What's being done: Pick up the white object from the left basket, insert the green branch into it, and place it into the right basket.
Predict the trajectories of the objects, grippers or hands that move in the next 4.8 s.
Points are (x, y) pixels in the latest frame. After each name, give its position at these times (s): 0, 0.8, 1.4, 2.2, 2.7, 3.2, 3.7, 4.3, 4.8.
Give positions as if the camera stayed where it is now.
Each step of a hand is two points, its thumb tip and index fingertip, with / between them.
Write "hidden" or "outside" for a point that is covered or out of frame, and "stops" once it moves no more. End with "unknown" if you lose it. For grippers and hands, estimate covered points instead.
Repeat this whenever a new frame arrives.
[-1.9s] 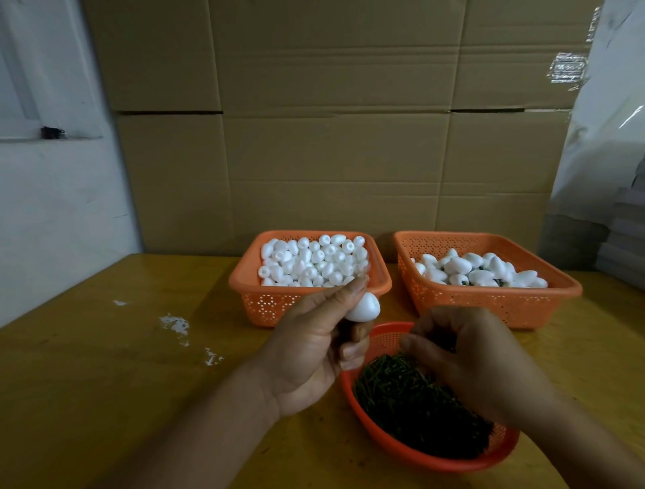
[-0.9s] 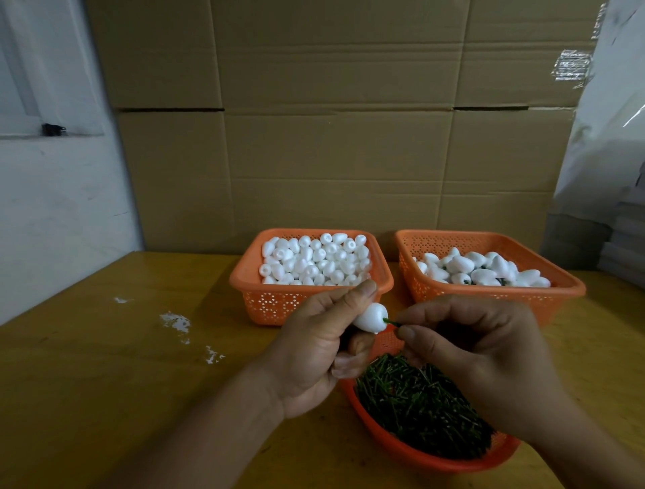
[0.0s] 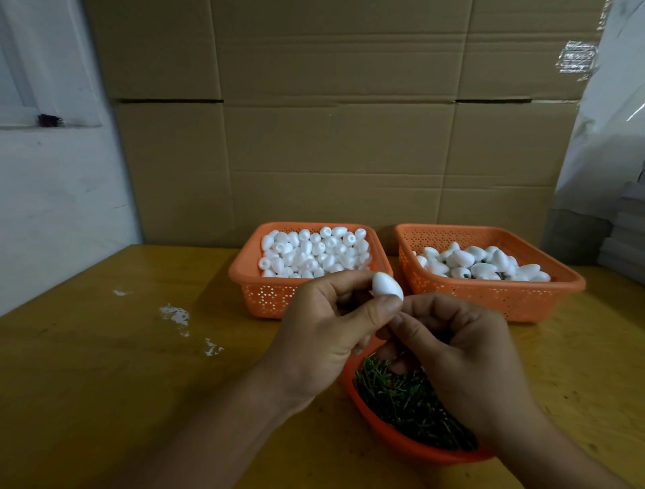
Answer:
white foam bud: (387, 287) (397, 277) (431, 251) (484, 241) (492, 246) stops
left hand: (397, 302)/(401, 292) (409, 290)/(413, 289) (406, 317)/(392, 267) (421, 339)/(421, 332) (425, 340)/(425, 342) (421, 334)/(379, 371) (329, 272)/(337, 273) (293, 269)/(284, 261) (300, 270)/(288, 256)
right hand: (394, 318)/(382, 321) (403, 314)/(385, 318) (433, 279)/(421, 282) (484, 246)/(507, 259) (494, 249)/(497, 254) (479, 237)/(475, 231) (399, 346)/(397, 347) (397, 345)/(391, 342) (391, 350)/(387, 345)

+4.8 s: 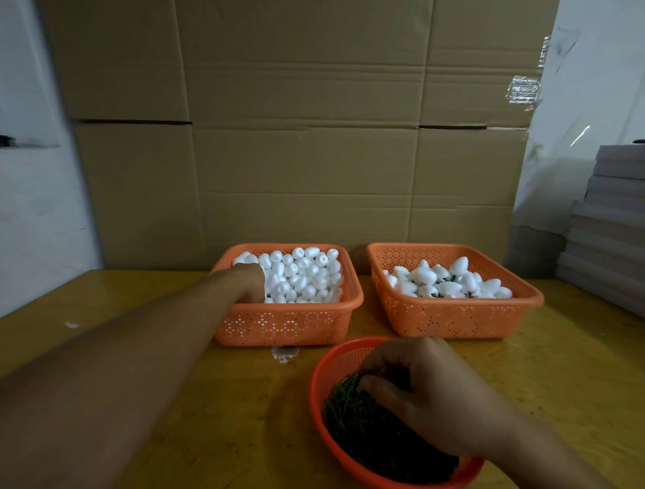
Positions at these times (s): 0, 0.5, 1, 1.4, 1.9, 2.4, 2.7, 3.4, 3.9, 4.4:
white foam bud: hidden hidden hidden (303, 264) (337, 315) (338, 326) (323, 327) (314, 331) (318, 338) (322, 341)
green stem: hidden hidden hidden hidden hidden hidden hidden (368, 352) (344, 339) (338, 345)
left hand: (272, 293)/(260, 279) (262, 298)/(259, 275) (255, 289)/(257, 284) (304, 272)/(304, 261) (336, 310)/(354, 305) (337, 322)/(359, 328) (325, 303)/(329, 322) (316, 296)/(334, 339) (323, 298)/(320, 351) (326, 303)/(329, 350)
right hand: (359, 377)/(355, 372) (358, 382)/(356, 376) (359, 381)/(356, 374) (357, 384)/(353, 377) (357, 388)/(354, 379) (353, 437)/(371, 416) (363, 423)/(360, 408) (375, 342)/(393, 361) (366, 357)/(353, 333) (349, 356)/(344, 346)

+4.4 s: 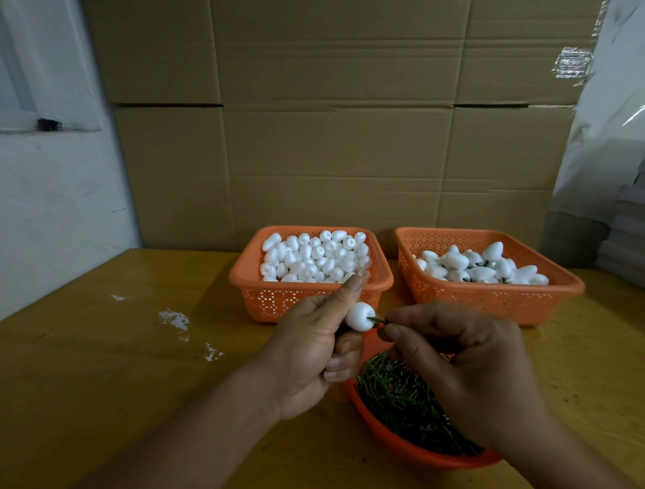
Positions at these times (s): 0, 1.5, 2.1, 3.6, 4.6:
white foam bud: (360, 317) (388, 293) (389, 292) hidden hidden
left hand: (365, 280)/(367, 326) (388, 306)/(400, 297) (388, 304)/(403, 303) (405, 341)/(375, 356) (295, 260)/(296, 259)
right hand: (388, 331)/(383, 322) (392, 324)/(380, 330) (393, 322)/(381, 329) (480, 253)/(490, 270) (403, 327)/(396, 316)

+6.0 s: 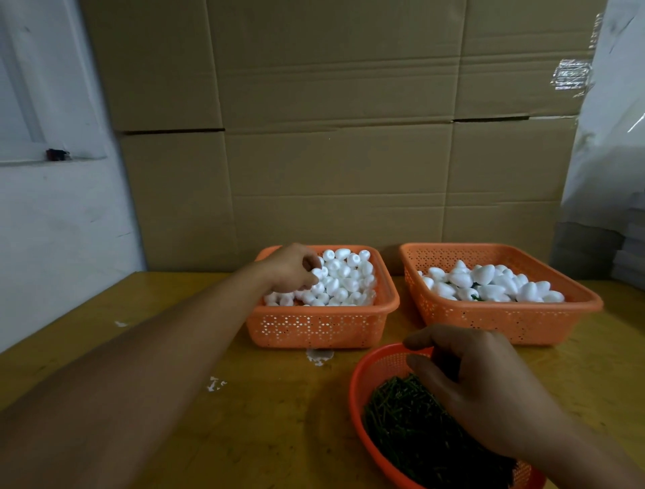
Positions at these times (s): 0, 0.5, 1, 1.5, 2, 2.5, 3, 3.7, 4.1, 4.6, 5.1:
white foam bud: (316, 273) (346, 272) (379, 329) (384, 341) (372, 336) (363, 336) (359, 337) (362, 345) (366, 350) (373, 327) (369, 333)
green stem: hidden hidden hidden hidden hidden hidden (399, 329) (379, 345) (379, 351) hidden hidden
left hand: (314, 280)/(321, 270) (343, 281)/(354, 260) (379, 344)/(398, 322) (403, 350)/(400, 336) (367, 328)/(388, 325) (366, 314)/(380, 334) (362, 312)/(374, 334) (368, 314)/(374, 354) (372, 319)/(372, 353) (385, 332)/(389, 341) (387, 335)/(383, 354)
right hand: (406, 363)/(398, 351) (400, 366)/(394, 352) (397, 403)/(408, 403) (401, 430)/(404, 418) (400, 400)/(403, 397) (395, 388)/(415, 391) (426, 330)/(410, 330) (388, 349)/(388, 350) (384, 365)/(374, 354) (389, 356)/(384, 350) (382, 361)/(381, 364)

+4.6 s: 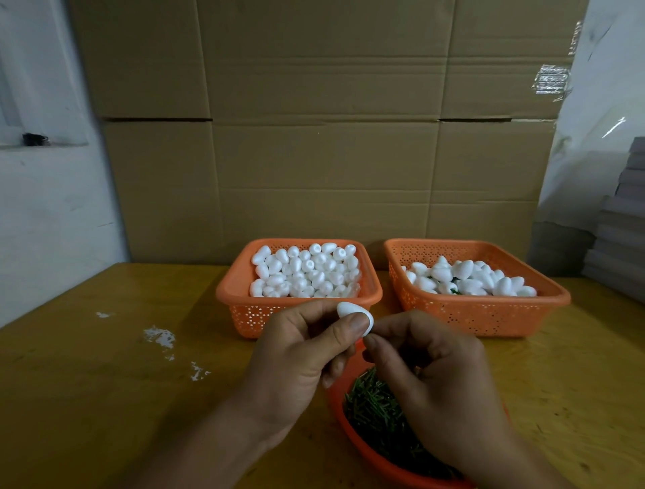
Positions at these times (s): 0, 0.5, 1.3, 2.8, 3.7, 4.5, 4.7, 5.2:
left hand: (365, 321)/(369, 330) (367, 324)/(363, 341) (371, 321)/(371, 313) (367, 339)/(336, 367) (274, 279)/(280, 278) (281, 300)/(279, 262) (286, 296)/(284, 260) (282, 297)/(277, 274)
right hand: (369, 343)/(364, 337) (362, 348)/(361, 351) (371, 337)/(365, 337) (458, 266)/(445, 271) (390, 352)/(385, 354) (385, 359)/(383, 361) stops

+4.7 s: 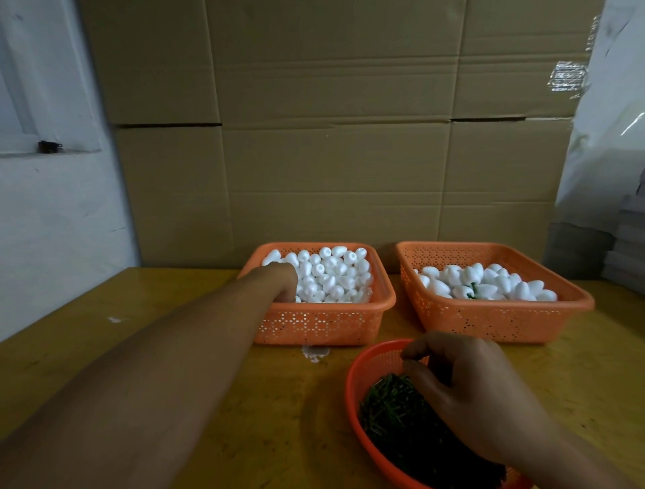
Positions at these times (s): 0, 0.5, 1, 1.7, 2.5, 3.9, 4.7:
white foam bud: hidden hidden (322, 261) (381, 338) (377, 342) (363, 344) (372, 352)
left hand: (297, 301)/(294, 264) (292, 301)/(287, 278) (319, 276)/(331, 257) (383, 358)/(400, 321) (391, 343)/(382, 333) (362, 311)/(367, 358) (376, 325)/(376, 353)
right hand: (403, 368)/(401, 369) (405, 368)/(401, 366) (404, 362)/(403, 363) (393, 409)/(408, 406) (392, 408)/(399, 407) (397, 364)/(394, 359) (380, 364)/(378, 365)

